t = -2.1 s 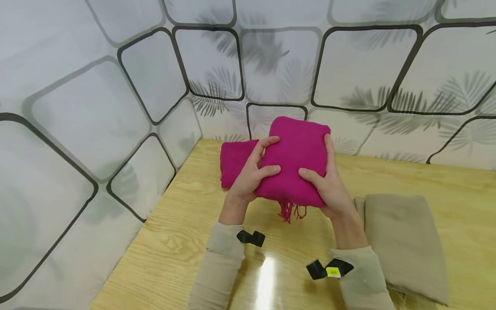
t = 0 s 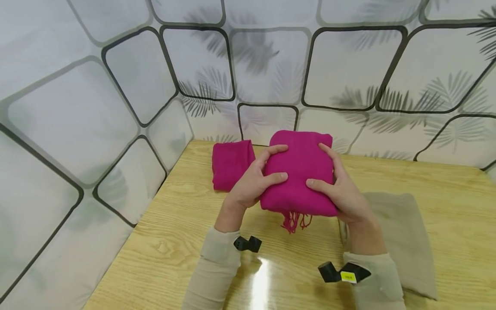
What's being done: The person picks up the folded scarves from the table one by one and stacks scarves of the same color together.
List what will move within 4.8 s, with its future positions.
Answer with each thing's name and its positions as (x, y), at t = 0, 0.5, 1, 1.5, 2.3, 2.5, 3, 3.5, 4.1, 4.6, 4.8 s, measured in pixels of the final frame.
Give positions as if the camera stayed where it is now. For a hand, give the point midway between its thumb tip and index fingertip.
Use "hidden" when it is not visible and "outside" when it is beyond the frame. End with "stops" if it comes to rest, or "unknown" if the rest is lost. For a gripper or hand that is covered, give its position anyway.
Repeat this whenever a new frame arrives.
folded magenta fringed scarf: (300, 172) (302, 175) (301, 179) (309, 184) (304, 189) (302, 189) (302, 192) (302, 194) (303, 200) (304, 214) (304, 214)
left hand: (288, 160) (290, 163) (292, 166) (302, 171) (295, 180) (294, 180) (294, 182) (293, 186) (295, 193) (298, 202) (298, 203)
right hand: (312, 160) (314, 163) (314, 166) (322, 170) (315, 173) (314, 174) (313, 179) (312, 183) (311, 191) (312, 202) (313, 204)

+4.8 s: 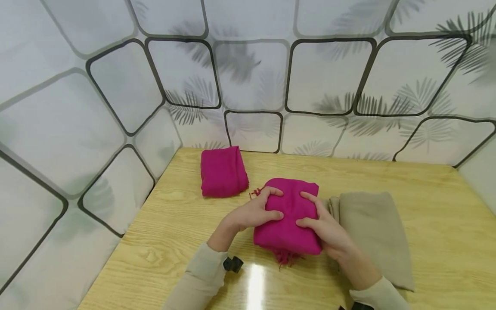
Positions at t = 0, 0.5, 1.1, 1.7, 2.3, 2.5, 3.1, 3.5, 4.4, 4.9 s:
folded magenta fringed scarf: (289, 215) (288, 221) (288, 224) (289, 225) (291, 227) (292, 229) (294, 230) (293, 230) stops
left hand: (284, 205) (282, 209) (283, 214) (283, 220) (287, 223) (289, 224) (290, 225) (289, 224) (286, 220) (286, 220)
right hand: (298, 205) (297, 212) (296, 216) (294, 219) (298, 228) (298, 229) (299, 229) (298, 228) (297, 229) (299, 238)

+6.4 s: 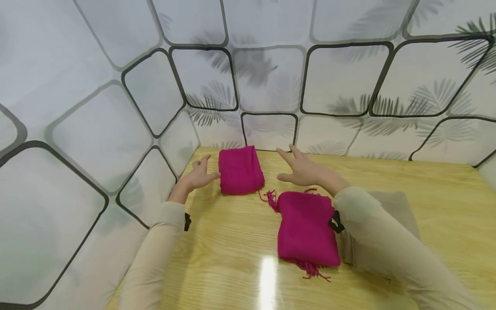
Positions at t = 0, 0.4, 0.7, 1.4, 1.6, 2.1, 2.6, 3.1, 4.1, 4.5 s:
folded magenta fringed scarf: (241, 171) (241, 171) (241, 171) (244, 176) (247, 177) stops
left hand: (214, 163) (220, 157) (230, 158) (237, 165) (240, 167) (242, 169) (241, 169) (243, 171) stops
right hand: (277, 163) (258, 164) (249, 163) (251, 167) (251, 168) (250, 168) (252, 171) (252, 167) (254, 170) (254, 173)

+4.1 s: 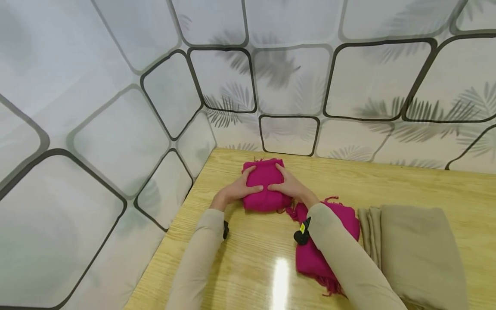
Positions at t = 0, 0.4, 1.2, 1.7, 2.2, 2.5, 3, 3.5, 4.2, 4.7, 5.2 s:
folded magenta fringed scarf: (265, 185) (266, 185) (269, 184) (276, 176) (292, 170) (302, 178) (322, 192) (344, 209) (343, 215) (343, 217) (341, 219)
left hand: (259, 176) (260, 178) (263, 175) (270, 164) (281, 157) (292, 164) (312, 178) (332, 195) (332, 203) (331, 205) (328, 209)
right hand: (271, 174) (272, 177) (270, 175) (279, 166) (295, 160) (306, 167) (329, 182) (349, 198) (348, 205) (348, 207) (344, 210)

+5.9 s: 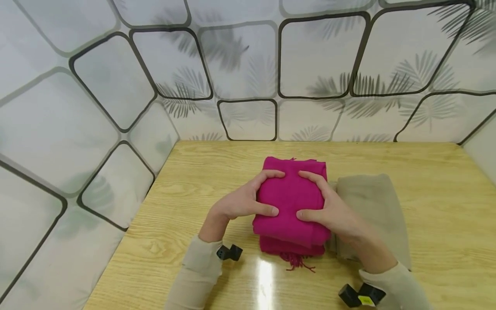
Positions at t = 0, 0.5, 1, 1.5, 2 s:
folded magenta fringed scarf: (292, 200) (293, 206) (292, 211) (292, 213) (293, 207)
left hand: (282, 193) (284, 200) (286, 205) (285, 206) (286, 195)
right hand: (296, 192) (297, 199) (298, 204) (298, 202) (303, 193)

